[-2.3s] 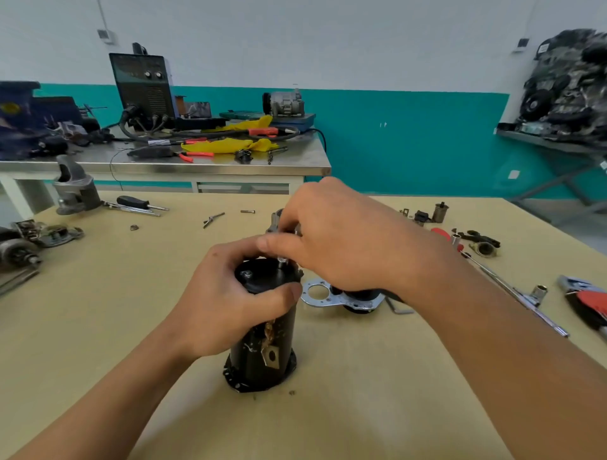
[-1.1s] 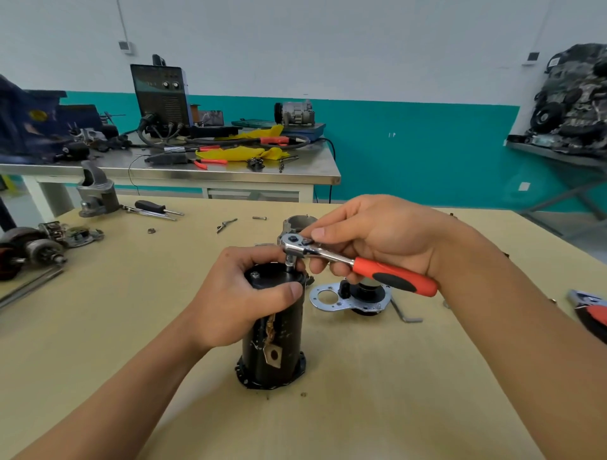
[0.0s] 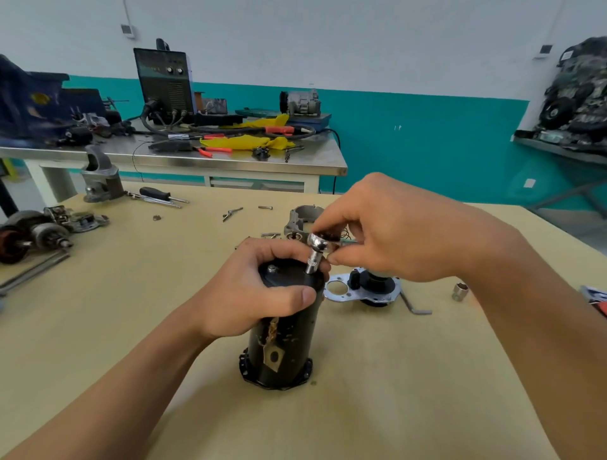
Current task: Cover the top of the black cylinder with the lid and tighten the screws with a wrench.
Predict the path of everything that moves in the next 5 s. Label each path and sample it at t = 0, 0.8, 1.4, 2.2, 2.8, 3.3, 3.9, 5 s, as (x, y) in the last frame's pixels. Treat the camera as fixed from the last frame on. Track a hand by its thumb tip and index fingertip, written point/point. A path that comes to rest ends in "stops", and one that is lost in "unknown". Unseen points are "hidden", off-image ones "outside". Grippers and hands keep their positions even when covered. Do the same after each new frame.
red-handled ratchet wrench: (334, 243) (325, 238) (326, 243) (326, 247) (386, 304) (344, 305) (250, 237) (253, 253)
left hand: (311, 288)/(323, 272) (314, 290)/(323, 273) (317, 289)/(325, 274) (320, 295)/(327, 278) (314, 290)/(330, 272) (315, 291)/(323, 285) (321, 298)/(330, 283) (322, 300)/(331, 284)
right hand: (320, 253)/(305, 244) (322, 252)/(296, 248) (317, 259)/(309, 257) (326, 265)/(297, 259) (276, 238)/(296, 236) (331, 274)/(290, 257) (288, 260)/(300, 262) (296, 264)/(314, 262)

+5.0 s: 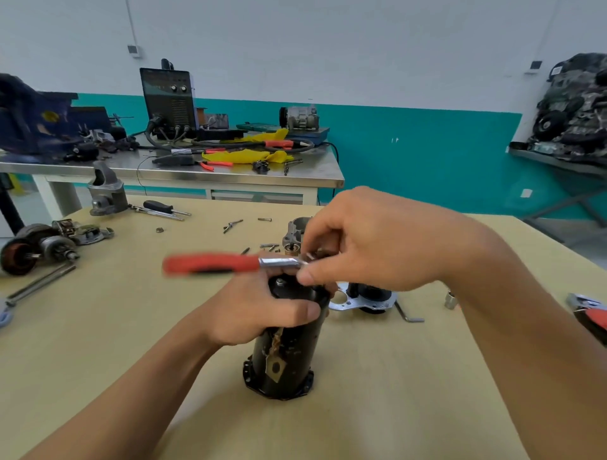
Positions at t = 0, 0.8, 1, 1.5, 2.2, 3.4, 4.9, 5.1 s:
red-handled ratchet wrench: (251, 263) (275, 228) (319, 234) (268, 235) (271, 292) (328, 254) (274, 247) (302, 246)
left hand: (316, 307)/(325, 292) (319, 307)/(339, 289) (321, 307)/(338, 289) (320, 306)/(339, 289) (320, 302)/(324, 295) (317, 299)/(329, 286) (313, 304)/(333, 290) (314, 305)/(336, 291)
right hand: (290, 273)/(308, 271) (298, 257)/(341, 271) (309, 249)/(363, 256) (296, 260)/(333, 272) (309, 277)/(306, 272) (316, 277)/(310, 262) (313, 274)/(272, 259) (318, 270)/(289, 257)

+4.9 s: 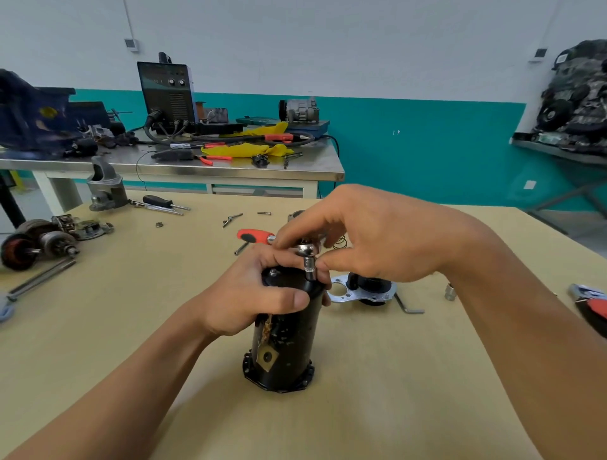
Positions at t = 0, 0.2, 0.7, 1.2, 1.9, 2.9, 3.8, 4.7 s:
black cylindrical motor housing with lid: (285, 331) (286, 333) (283, 332) (276, 343) (284, 349) (313, 358) (305, 369) (321, 349)
red-handled ratchet wrench: (270, 239) (299, 238) (407, 282) (317, 259) (326, 268) (441, 313) (387, 288) (316, 249)
left hand: (310, 295)/(330, 281) (311, 296)/(334, 282) (310, 296)/(328, 281) (305, 311)/(334, 300) (316, 318)/(335, 308) (370, 323)/(362, 280) (358, 350)/(361, 270) (336, 283)/(340, 281)
right hand: (311, 266)/(268, 251) (316, 261)/(286, 249) (293, 260)/(334, 247) (308, 277)/(300, 268) (317, 280)/(316, 265) (350, 275)/(393, 289) (361, 307)/(370, 291) (300, 269)/(325, 262)

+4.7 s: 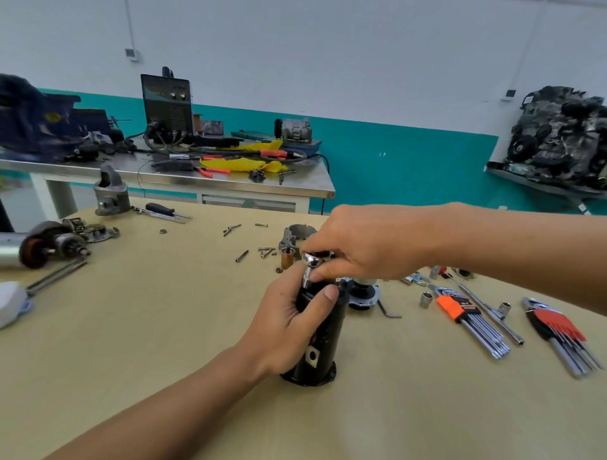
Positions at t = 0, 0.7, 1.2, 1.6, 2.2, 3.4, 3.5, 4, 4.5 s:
red-handled ratchet wrench: (318, 257) (391, 283) (326, 259) (320, 264) (384, 271) (318, 256) (322, 258) (311, 257) (377, 291)
left hand: (333, 284)/(336, 284) (330, 291)/(334, 284) (329, 289)/(339, 287) (325, 288)/(332, 287) (328, 289)/(334, 286) (317, 282)/(332, 278) (320, 283)/(331, 282) (323, 285)/(333, 274) (323, 288)/(331, 283)
right hand: (305, 272)/(324, 268) (300, 275)/(335, 268) (314, 281)/(334, 271) (316, 279)/(324, 274) (320, 278)/(334, 275) (323, 267)/(315, 265) (319, 273)/(323, 269) (317, 262)/(305, 263) (311, 279)/(346, 271)

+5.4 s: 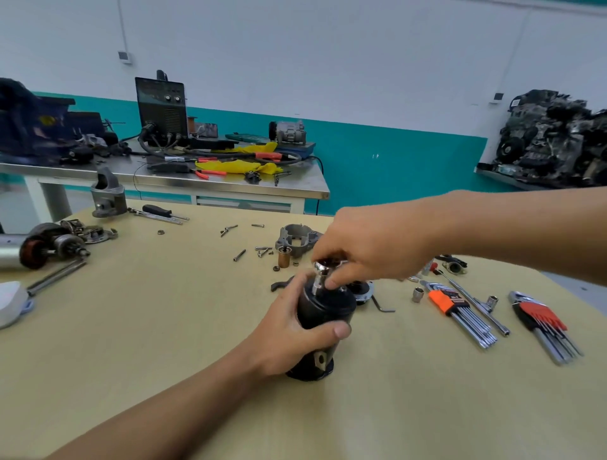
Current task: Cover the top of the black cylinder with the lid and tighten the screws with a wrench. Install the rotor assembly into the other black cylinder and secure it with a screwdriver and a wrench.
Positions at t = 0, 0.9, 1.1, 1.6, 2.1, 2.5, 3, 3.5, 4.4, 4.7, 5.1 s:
black cylindrical motor housing with lid: (319, 328) (298, 302) (299, 304) (295, 294) (299, 303) (295, 297) (276, 284) (209, 266) (216, 269) stops
red-handled ratchet wrench: (328, 265) (360, 342) (333, 292) (356, 320) (333, 291) (329, 277) (349, 240) (377, 309) (412, 297) stops
black forked lever: (281, 285) (281, 285) (281, 285) (281, 285) (281, 285) (281, 285) (281, 285) (281, 285) (281, 285) (295, 271) (312, 243)
left hand: (347, 325)/(338, 279) (332, 315)/(302, 287) (328, 326)/(306, 295) (325, 302)/(294, 287) (329, 320)/(301, 296) (330, 305)/(297, 287) (310, 280)/(288, 265) (222, 227)/(208, 232) (277, 240)/(277, 229) (278, 251)/(284, 229) (288, 254)/(271, 239)
right hand: (317, 282)/(327, 275) (316, 283)/(331, 304) (324, 304)/(327, 290) (310, 270)/(333, 291) (330, 297)/(323, 276) (313, 285)/(324, 281) (331, 245)/(348, 256) (360, 309)/(378, 321) (301, 281)/(282, 272) (301, 272)/(289, 261) (301, 244)/(306, 252)

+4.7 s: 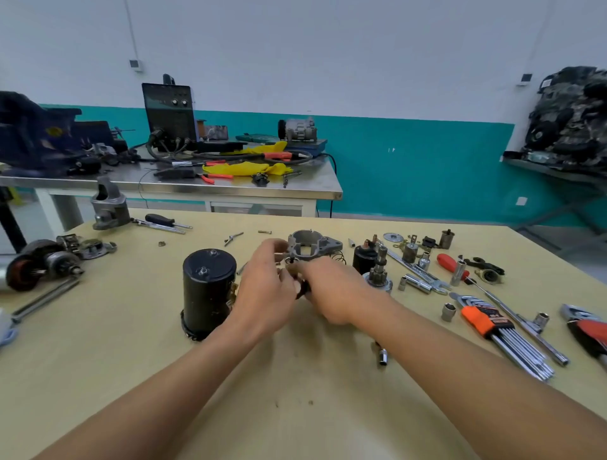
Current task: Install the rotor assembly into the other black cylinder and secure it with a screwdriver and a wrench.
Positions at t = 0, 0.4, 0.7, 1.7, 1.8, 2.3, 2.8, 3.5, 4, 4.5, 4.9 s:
black forked lever: (303, 287) (319, 256) (324, 255) (338, 254) (337, 254) (336, 245) (309, 230) (286, 235) (295, 206) (302, 214) (309, 221)
brass cylindrical plunger: (282, 263) (292, 263) (291, 261) (306, 263) (305, 261) (306, 253) (291, 254) (301, 244) (309, 237) (312, 242) (312, 254)
metal coil spring: (338, 259) (338, 259) (338, 259) (338, 259) (338, 259) (338, 259) (338, 259) (317, 233) (317, 237) (320, 240) hidden
left hand: (282, 265)/(288, 241) (296, 266)/(277, 249) (300, 263)/(295, 258) (318, 268)/(308, 261) (321, 267)/(314, 256) (325, 257)/(310, 242) (304, 241)/(305, 238) (298, 256)/(304, 253) (300, 230)/(301, 216) (306, 238)/(307, 223) (311, 234)/(304, 217)
right hand: (310, 287)/(295, 275) (307, 257)/(313, 267) (320, 241)/(314, 250) (349, 233)/(336, 248) (354, 234)/(338, 250) (348, 231)/(330, 244) (341, 216)/(340, 218) (313, 225)/(328, 231) (316, 225)/(325, 245) (322, 236)/(319, 245) (317, 229)/(306, 242)

